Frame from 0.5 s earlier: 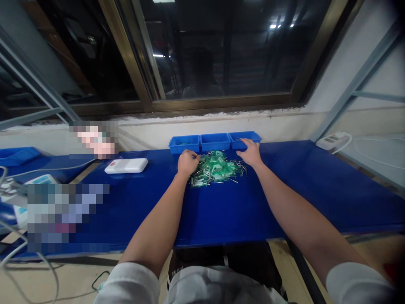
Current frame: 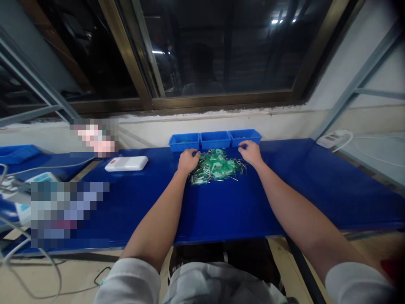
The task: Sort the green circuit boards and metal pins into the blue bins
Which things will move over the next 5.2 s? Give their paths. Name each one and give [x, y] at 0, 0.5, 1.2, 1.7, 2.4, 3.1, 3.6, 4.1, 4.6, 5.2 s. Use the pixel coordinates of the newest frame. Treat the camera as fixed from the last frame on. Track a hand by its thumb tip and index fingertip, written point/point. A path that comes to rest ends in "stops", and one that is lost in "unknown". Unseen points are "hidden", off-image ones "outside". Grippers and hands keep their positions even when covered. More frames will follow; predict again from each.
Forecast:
thin metal pin: hidden hidden [234, 151] [221, 153] [218, 153] hidden hidden hidden hidden hidden
left hand: [199, 152]/[198, 152] [200, 152]/[199, 151] [206, 153]/[205, 150] [215, 156]/[217, 156] [213, 156]/[216, 156] [205, 149]/[200, 143] [207, 153]/[201, 151] [207, 154]/[202, 152] [207, 154]/[202, 152] [200, 155]/[201, 154]
right hand: [240, 148]/[239, 143] [233, 157]/[237, 158] [234, 147]/[233, 151] [223, 147]/[223, 150] [219, 155]/[219, 154] [232, 150]/[233, 139] [229, 151]/[236, 137] [230, 152]/[235, 138] [229, 152]/[237, 138] [225, 156]/[227, 156]

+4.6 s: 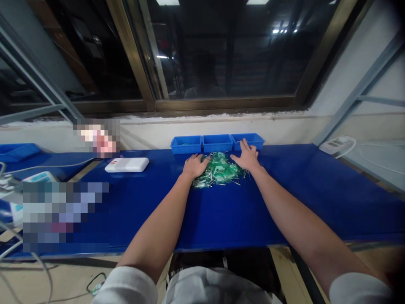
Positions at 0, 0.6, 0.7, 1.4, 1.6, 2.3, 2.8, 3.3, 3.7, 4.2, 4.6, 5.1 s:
small green circuit board: hidden hidden hidden hidden hidden [212, 158] [199, 148] [186, 144] stops
left hand: [209, 158]/[203, 155] [202, 158]/[203, 157] [201, 159]/[203, 157] [214, 159]/[212, 158] [215, 162]/[214, 159] [218, 157]/[218, 155] [197, 148]/[195, 145] [189, 148]/[188, 143] [212, 159]/[209, 159] [215, 152]/[212, 151] [214, 157]/[215, 156] [213, 156]/[214, 152]
right hand: [231, 156]/[239, 142] [227, 160]/[229, 159] [228, 160]/[228, 161] [223, 162]/[224, 160] [223, 163]/[224, 161] [221, 158]/[225, 158] [225, 157]/[226, 155] [231, 155]/[229, 156] [220, 171]/[220, 164] [222, 159]/[224, 158] [225, 156]/[223, 151] [224, 158]/[223, 152]

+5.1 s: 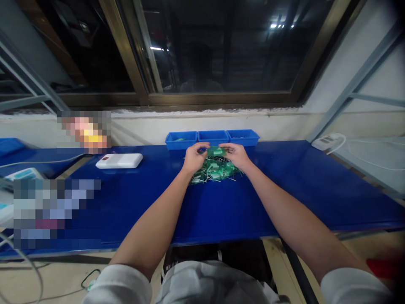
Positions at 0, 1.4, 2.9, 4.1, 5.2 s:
small green circuit board: [215, 152] [180, 141] [181, 139] [181, 139] hidden
small green circuit board: hidden hidden hidden [215, 152] [183, 137]
left hand: [208, 152]/[210, 147] [182, 139]/[175, 134] [202, 158]/[209, 154] [207, 153]/[212, 152] [183, 141]/[178, 132]

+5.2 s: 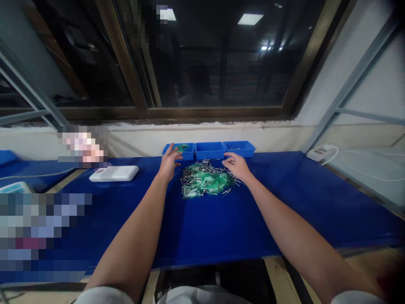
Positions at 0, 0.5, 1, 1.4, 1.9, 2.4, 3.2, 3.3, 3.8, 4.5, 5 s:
small bunch of metal pins: hidden hidden hidden hidden hidden hidden hidden hidden [208, 165] [230, 162] [213, 166]
left hand: [181, 153]/[176, 144] [187, 160]/[188, 158] [193, 164]/[195, 162] [199, 168]/[195, 161] [197, 163]/[196, 156] [207, 167]/[211, 169] [197, 164]/[198, 158] [197, 164]/[197, 158] [197, 164]/[199, 161] [199, 164]/[201, 162] [208, 168]/[211, 166]
right hand: [223, 162]/[223, 156] [230, 165]/[229, 164] [223, 167]/[221, 164] [221, 169]/[220, 170] [221, 166]/[220, 167] [212, 164]/[211, 169] [213, 165]/[212, 168] [212, 167]/[211, 169] [210, 168]/[211, 171] [229, 157]/[227, 156] [210, 162]/[214, 169]

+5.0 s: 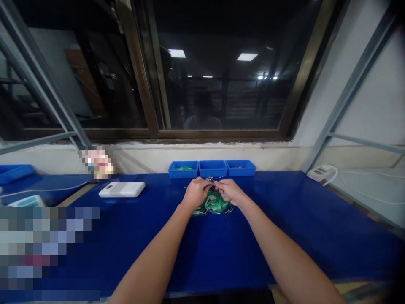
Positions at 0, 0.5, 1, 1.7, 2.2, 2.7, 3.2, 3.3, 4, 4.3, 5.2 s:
small bunch of metal pins: [216, 185] [223, 180] [225, 182] [225, 180] [227, 180] [229, 179] [225, 176] [225, 172] hidden hidden hidden
thin metal pin: [211, 183] [200, 180] [176, 161] [215, 161] [235, 165] hidden hidden hidden hidden hidden hidden
left hand: [211, 186]/[214, 185] [199, 180]/[202, 180] [176, 161]/[173, 166] [215, 161]/[212, 164] [236, 163]/[231, 164] [221, 171]/[218, 173] [203, 183]/[202, 183] [203, 183]/[202, 183] [204, 185]/[202, 181] [206, 187]/[203, 182] [200, 181]/[201, 181]
right hand: [213, 181]/[217, 188] [220, 178]/[222, 181] [225, 185]/[223, 181] [228, 186]/[222, 181] [228, 183]/[224, 178] [226, 180]/[225, 179] [223, 176]/[223, 176] [223, 172]/[222, 171] [231, 182]/[229, 182] [236, 188]/[233, 187] [234, 186]/[235, 183]

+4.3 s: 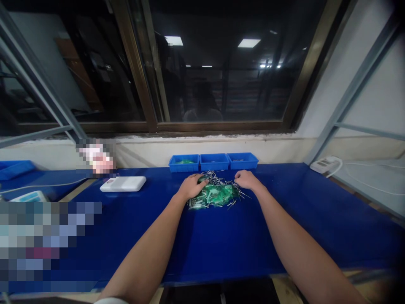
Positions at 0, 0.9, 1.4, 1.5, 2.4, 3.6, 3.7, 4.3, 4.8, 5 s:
left hand: [208, 180]/[205, 176] [202, 175]/[203, 174] [205, 175]/[206, 172] [212, 179]/[213, 174] [197, 172]/[198, 170] [200, 174]/[199, 171] [200, 174]/[200, 172] [207, 176]/[208, 172] [217, 180]/[217, 178] [215, 177]/[214, 175]
right hand: [238, 181]/[235, 180] [236, 179]/[237, 176] [231, 177]/[231, 180] [224, 176]/[223, 179] [231, 171]/[229, 169] [229, 179]/[230, 181] [229, 181]/[230, 182] [227, 174]/[222, 171] [219, 172]/[220, 174] [218, 172]/[219, 174]

